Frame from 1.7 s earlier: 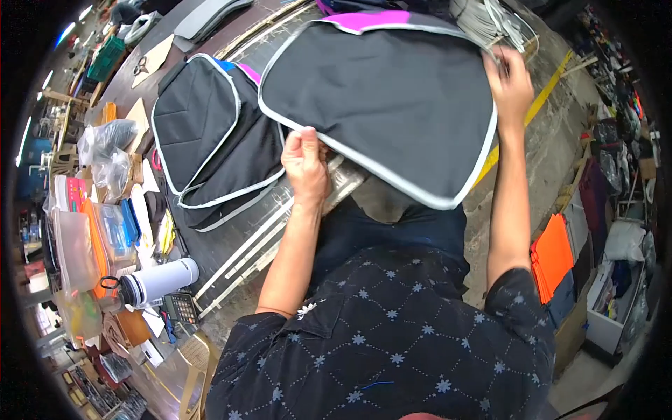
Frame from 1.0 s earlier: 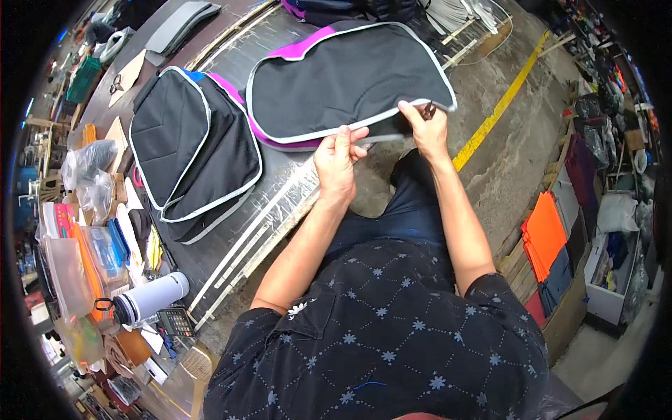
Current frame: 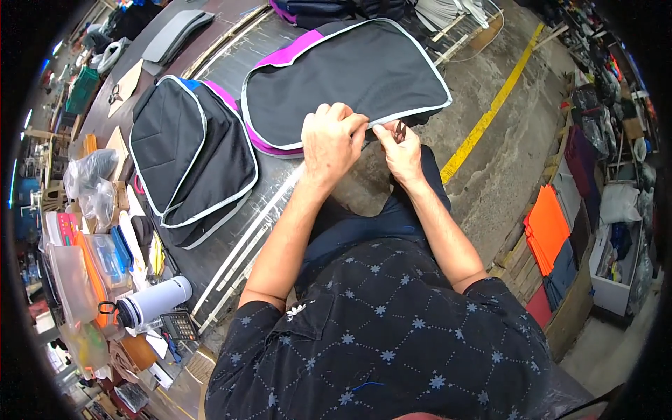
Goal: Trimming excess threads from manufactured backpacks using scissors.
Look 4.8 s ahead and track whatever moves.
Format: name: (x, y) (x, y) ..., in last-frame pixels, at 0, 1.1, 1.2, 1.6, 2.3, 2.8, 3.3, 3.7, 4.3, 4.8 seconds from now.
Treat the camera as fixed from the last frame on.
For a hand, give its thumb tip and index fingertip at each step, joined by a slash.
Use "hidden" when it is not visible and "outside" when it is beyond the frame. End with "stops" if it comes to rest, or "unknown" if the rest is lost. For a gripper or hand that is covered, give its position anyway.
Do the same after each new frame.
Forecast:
small thread snips: (400, 131) (400, 131) (398, 132) (381, 138) (374, 137) (395, 139) (410, 142) (449, 128) (444, 106) (427, 129)
left hand: (363, 125)/(363, 116) (360, 128)/(357, 122) (358, 126)/(353, 122) (348, 119)/(347, 122) (341, 118)/(340, 124) (282, 133)/(282, 150) (252, 162)/(247, 146) (277, 158)/(280, 140) (247, 95)/(248, 92) (388, 134)/(397, 144)
right hand: (376, 126)/(375, 129) (377, 126)/(378, 131) (376, 128)/(378, 132) (372, 145)/(387, 127) (367, 137)/(375, 128) (377, 134)/(385, 140) (390, 133)/(400, 139) (434, 118)/(441, 116) (426, 100)/(430, 115) (410, 123)/(405, 129)

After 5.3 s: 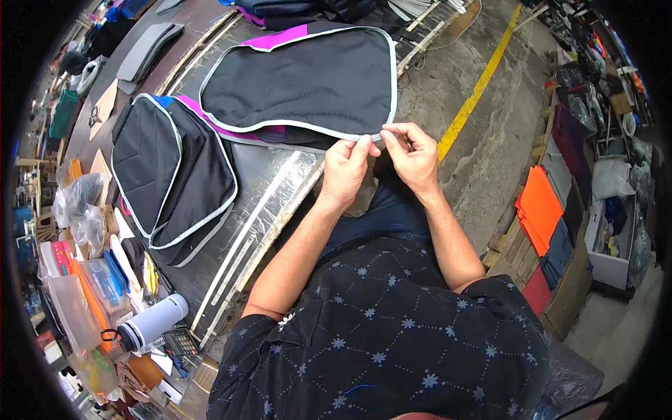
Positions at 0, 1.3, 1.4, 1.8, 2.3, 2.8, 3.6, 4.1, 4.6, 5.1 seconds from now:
black and magenta backpack with gray trim: (304, 86) (301, 91) (302, 92) (285, 84) (276, 84) (278, 83) (274, 84) stops
small thread snips: (405, 142) (388, 110) (380, 110) (337, 108) (317, 122) (311, 113) (323, 114) (318, 117) (318, 120) (341, 78)
left hand: (367, 137)/(374, 148) (343, 118)/(348, 123) (335, 119)/(341, 123) (288, 117)/(287, 118) (289, 145)/(276, 144) (291, 151)/(288, 150) (304, 144)/(271, 114) (307, 145)/(274, 115) (306, 145)/(274, 115) (298, 143)/(283, 138)
right hand: (385, 133)/(386, 126) (368, 109)/(368, 103) (362, 107)/(363, 101) (326, 115)/(335, 128) (304, 127)/(316, 138) (296, 120)/(306, 129) (314, 122)/(311, 108) (312, 129)/(313, 116) (311, 132)/(313, 118) (329, 89)/(331, 81)

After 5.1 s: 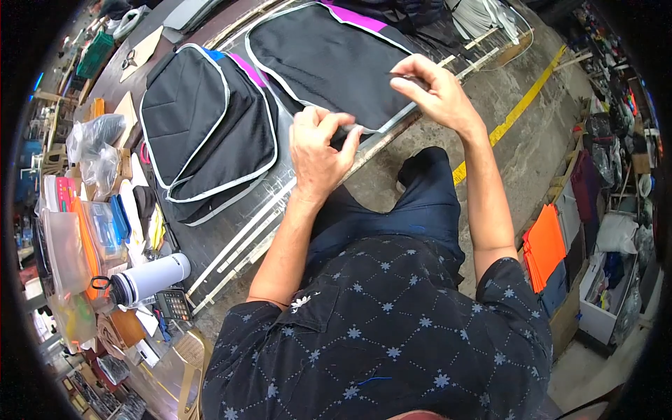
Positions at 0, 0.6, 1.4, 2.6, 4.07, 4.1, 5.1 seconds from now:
black and magenta backpack with gray trim: (336, 66) (348, 67) (341, 87) (328, 92) (322, 95) stops
small thread snips: (407, 77) (458, 118) (445, 98) (426, 141) (414, 141) (414, 141) (419, 132)
left hand: (352, 127)/(340, 118) (354, 97)/(347, 98) (272, 125)/(294, 112) (398, 137)/(400, 129) (366, 131)/(369, 103) (366, 131)/(368, 103) (384, 150)/(381, 116)
right hand: (395, 83)/(396, 76) (448, 114)/(448, 127) (421, 98)/(420, 85) (412, 136)/(409, 133) (409, 144)/(408, 140) (410, 143)/(409, 139) (413, 137)/(412, 137)

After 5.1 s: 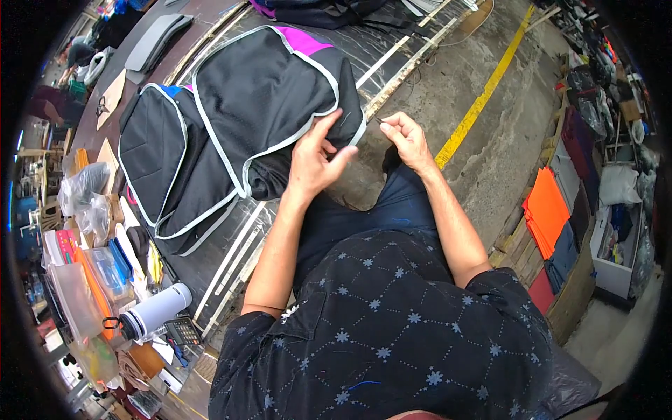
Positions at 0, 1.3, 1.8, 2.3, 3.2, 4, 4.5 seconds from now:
black and magenta backpack with gray trim: (275, 108) (261, 107) (248, 107) (243, 109) (279, 113) (282, 120) (285, 119)
small thread snips: (384, 122) (348, 112) (310, 97) (300, 99) (386, 91) (388, 103) (392, 100)
left hand: (349, 149)/(339, 115) (319, 122)/(317, 105) (277, 110)/(276, 93) (268, 117)/(268, 98) (331, 84)/(295, 42) (290, 164)/(274, 135) (293, 164)/(279, 136)
right hand: (379, 128)/(379, 128) (348, 107)/(346, 110) (295, 103)/(298, 90) (287, 105)/(290, 95) (354, 95)/(371, 86) (362, 111)/(366, 100) (382, 93)/(377, 97)

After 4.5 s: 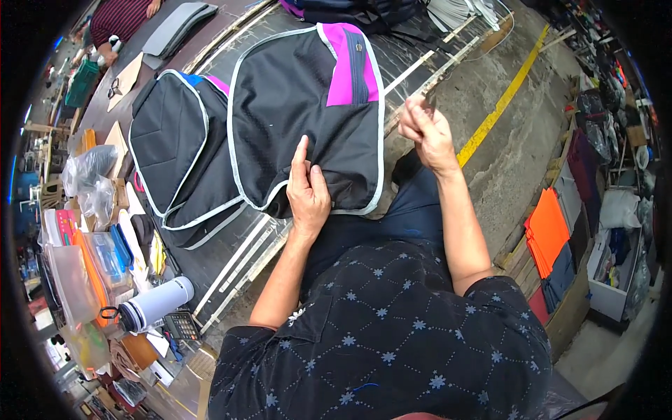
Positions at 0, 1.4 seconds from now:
black and magenta backpack with gray trim: (308, 122) (325, 137)
small thread snips: (416, 113) (384, 132)
left hand: (312, 168)/(300, 138) (242, 179)/(233, 167)
right hand: (407, 106)/(401, 109) (365, 136)/(392, 138)

